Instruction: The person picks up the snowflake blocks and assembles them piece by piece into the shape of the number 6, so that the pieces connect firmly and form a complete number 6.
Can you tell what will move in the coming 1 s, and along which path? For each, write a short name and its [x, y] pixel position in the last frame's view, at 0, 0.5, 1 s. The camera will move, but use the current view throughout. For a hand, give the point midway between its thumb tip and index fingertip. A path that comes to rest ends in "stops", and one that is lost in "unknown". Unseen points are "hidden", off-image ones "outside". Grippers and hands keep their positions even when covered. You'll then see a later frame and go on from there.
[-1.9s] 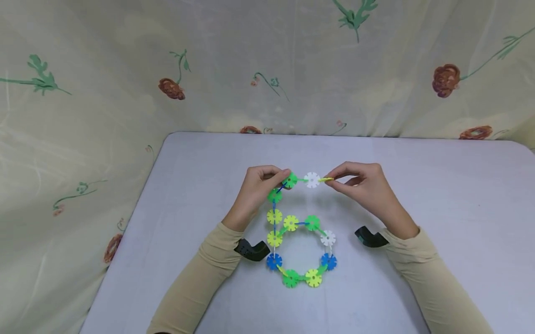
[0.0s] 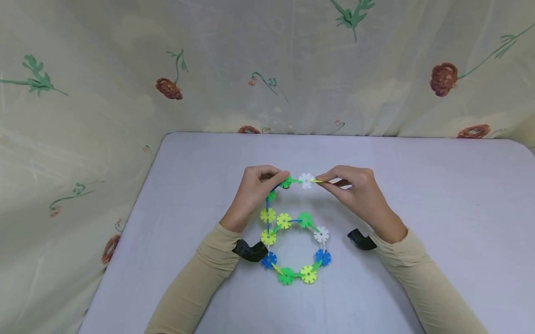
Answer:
right hand: [321, 183] [316, 219] [322, 221]

